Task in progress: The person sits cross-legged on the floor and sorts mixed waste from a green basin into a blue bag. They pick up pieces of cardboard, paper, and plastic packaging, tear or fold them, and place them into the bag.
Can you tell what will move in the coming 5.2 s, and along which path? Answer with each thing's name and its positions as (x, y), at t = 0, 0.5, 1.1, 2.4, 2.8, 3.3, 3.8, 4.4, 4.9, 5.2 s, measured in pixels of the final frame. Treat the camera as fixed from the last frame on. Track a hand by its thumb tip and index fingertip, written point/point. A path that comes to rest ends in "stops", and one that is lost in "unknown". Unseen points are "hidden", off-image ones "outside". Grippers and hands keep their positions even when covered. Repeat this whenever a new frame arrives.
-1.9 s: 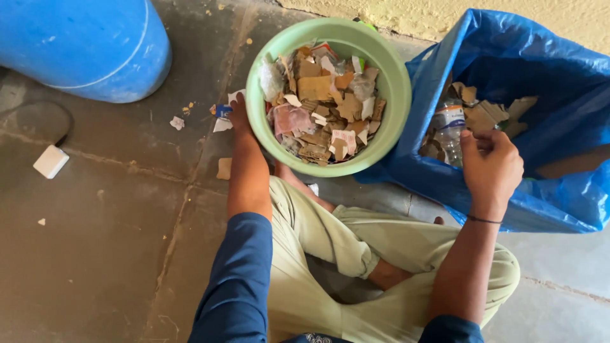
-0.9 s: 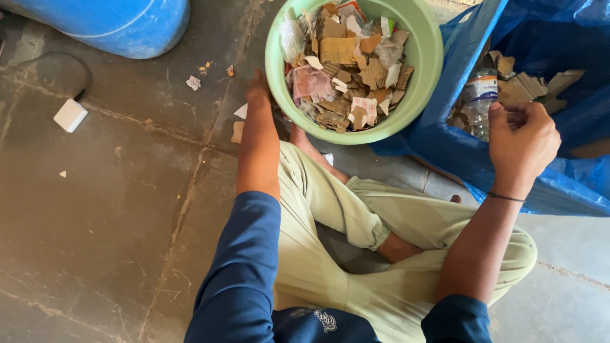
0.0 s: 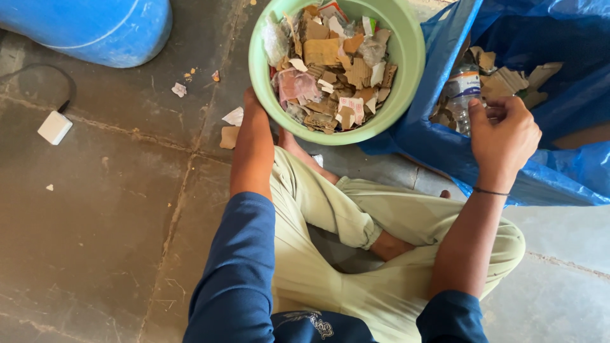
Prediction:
blue Oreo wrapper: hidden (255, 109) hidden hidden hidden (218, 28) (272, 3) (363, 57) (362, 74) (357, 81)
white scrap with red print: hidden hidden hidden hidden hidden (226, 33) (274, 8) (368, 74) (370, 92) (372, 93)
left hand: (279, 84)/(272, 84) (266, 66)/(272, 72) (246, 67)/(262, 85) (265, 63)/(274, 66) (256, 58)/(264, 61) (219, 41)/(210, 37) (263, 19)/(261, 9) (351, 76)/(345, 74) (359, 84)/(357, 79) (361, 85)/(357, 84)
right hand: (474, 107)/(488, 111) (472, 107)/(488, 109) (472, 109)/(487, 109) (470, 109)/(487, 106) (472, 109)/(488, 106) (470, 106)/(487, 107) (471, 106)/(487, 106) (475, 104)/(488, 105) (472, 102)/(486, 100) (446, 108)/(455, 100)

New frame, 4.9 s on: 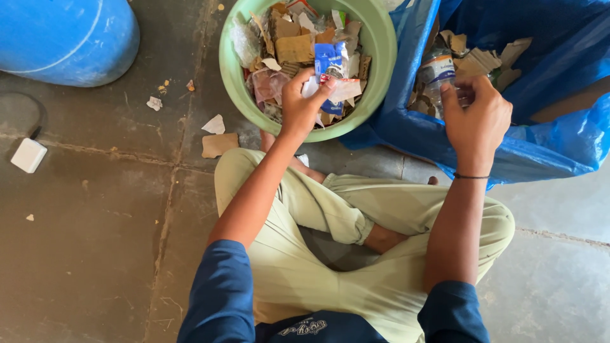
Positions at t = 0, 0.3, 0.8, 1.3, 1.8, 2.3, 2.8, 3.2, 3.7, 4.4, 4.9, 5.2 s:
blue Oreo wrapper: (330, 72) (327, 80) (324, 93) (315, 89) (314, 91) (322, 97) (324, 99) (328, 98) (329, 98) (332, 85) (343, 89) (357, 89)
white scrap with red print: (344, 89) (345, 89) (341, 88) (360, 78) (411, 61) (431, 93) (432, 96) (477, 83) (485, 76) stops
folded white paper piece: (310, 88) (309, 90) hidden hidden hidden hidden hidden hidden hidden hidden (311, 128) (315, 128)
left hand: (333, 82)/(331, 77) (335, 83)/(331, 82) (338, 85)/(336, 87) (322, 78)/(323, 79) (322, 77)/(322, 79) (323, 78)/(323, 80) (324, 79)/(325, 79) (325, 80)/(325, 81) (324, 81)/(324, 84) (317, 74)/(313, 74) (324, 81)/(322, 80) (330, 87)/(327, 89)
right hand: (445, 89)/(458, 85) (419, 97)/(427, 88) (353, 129)/(359, 92) (361, 119)/(383, 80) (395, 107)/(423, 80) (415, 97)/(441, 114) (415, 98)/(437, 116) (414, 96)/(447, 102) (415, 95)/(434, 96) (342, 126)/(358, 96) (367, 110)/(371, 94) (386, 106)/(390, 87)

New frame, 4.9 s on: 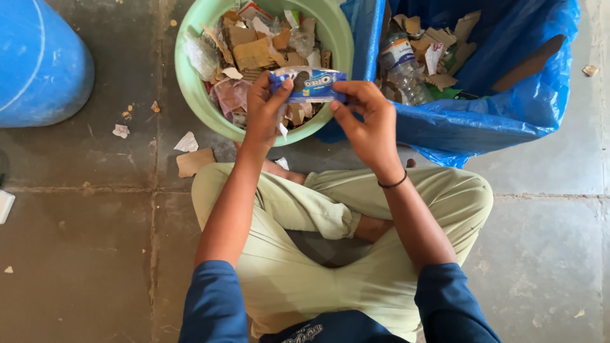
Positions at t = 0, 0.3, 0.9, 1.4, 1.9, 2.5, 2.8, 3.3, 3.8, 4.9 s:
blue Oreo wrapper: (308, 86) (322, 84) (344, 83) (383, 68) (387, 67) (393, 63) (404, 55) (408, 37) (407, 75) (407, 75)
folded white paper piece: (283, 129) (287, 128) (289, 131) (294, 120) (294, 123) (294, 122) (294, 123) (295, 124) (295, 124) (281, 112)
left hand: (288, 80)/(286, 79) (295, 85)/(293, 88) (308, 95)/(302, 99) (311, 93)/(305, 96) (311, 93)/(307, 96) (307, 89)/(305, 93) (308, 89)/(304, 93) (308, 87)/(303, 93) (308, 87)/(304, 93) (276, 76)/(276, 77)
right hand: (333, 103)/(335, 87) (352, 96)/(352, 77) (378, 94)/(376, 72) (415, 75)/(414, 67) (417, 70)/(419, 64) (421, 66)/(434, 58) (431, 67)/(430, 65) (427, 68)/(430, 50) (404, 73)/(427, 63) (389, 81)/(408, 72)

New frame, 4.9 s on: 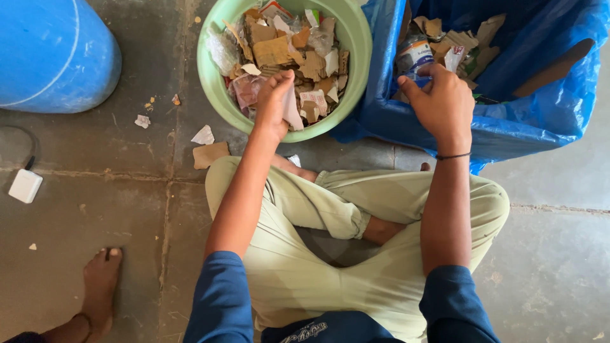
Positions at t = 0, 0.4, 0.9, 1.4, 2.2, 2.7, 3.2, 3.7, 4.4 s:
folded white paper piece: (293, 111) (290, 110) (302, 111) (322, 108) (325, 112) (324, 113) (321, 111) (321, 107) (336, 99)
left hand: (289, 76)/(289, 76) (288, 74)/(285, 72) (299, 76)/(300, 73) (317, 90)/(315, 78) (330, 99)/(328, 105) (329, 95)/(329, 105) (328, 94)/(328, 100) (325, 92)/(326, 96) (320, 90)/(319, 94)
right hand: (400, 82)/(420, 74) (401, 78)/(420, 70) (312, 115)/(319, 106) (337, 101)/(339, 98) (335, 103)/(336, 100) (332, 103)/(333, 99) (335, 107)/(336, 100) (340, 102)/(342, 98) (345, 103)/(352, 97)

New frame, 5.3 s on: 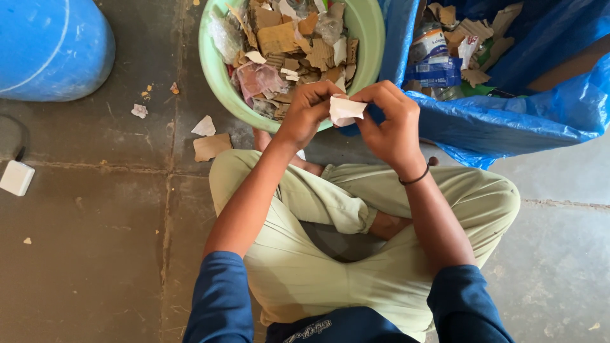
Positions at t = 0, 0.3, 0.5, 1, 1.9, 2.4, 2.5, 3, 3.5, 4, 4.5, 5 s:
folded white paper piece: (346, 110) (335, 116) (334, 119) (347, 109) (341, 106) (340, 112) (338, 106) (341, 125) (340, 126) (341, 123) (343, 127) (360, 137)
left hand: (340, 101)/(344, 103) (335, 97)/(338, 97) (338, 91)/(341, 95) (332, 87)/(336, 85) (351, 113)/(342, 115) (351, 116)/(344, 118) (348, 113)/(346, 113) (345, 119)/(346, 118) (338, 109)/(343, 111) (338, 107)/(341, 109) (347, 111)/(344, 107) (353, 123)/(356, 118)
right hand: (362, 110)/(357, 98) (359, 113)/(347, 98) (357, 115)/(347, 103) (350, 106)/(361, 83) (366, 113)/(368, 106) (357, 115)/(361, 113) (357, 114)/(363, 112) (354, 118)/(356, 113) (349, 112)/(355, 109) (352, 110)/(355, 106) (357, 108)/(356, 105) (368, 124)/(372, 118)

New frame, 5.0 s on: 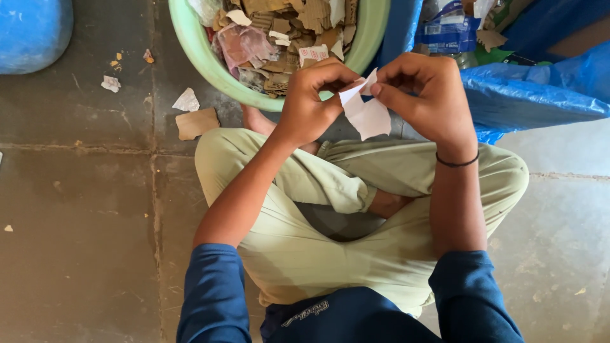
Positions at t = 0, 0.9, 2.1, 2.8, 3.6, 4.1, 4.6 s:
folded white paper piece: (364, 107) (358, 107) (355, 97) (368, 102) (355, 107) (353, 103) (352, 98)
left hand: (357, 88)/(361, 82) (349, 87)/(351, 87) (340, 66)/(343, 71) (359, 89)/(360, 86) (352, 95)/(353, 93) (348, 85)/(351, 90) (339, 74)/(347, 81)
right hand: (375, 90)/(380, 82) (365, 78)/(370, 76) (365, 67)/(365, 65) (373, 78)/(378, 78) (365, 93)/(370, 88) (360, 86)/(367, 85) (352, 78)/(361, 75)

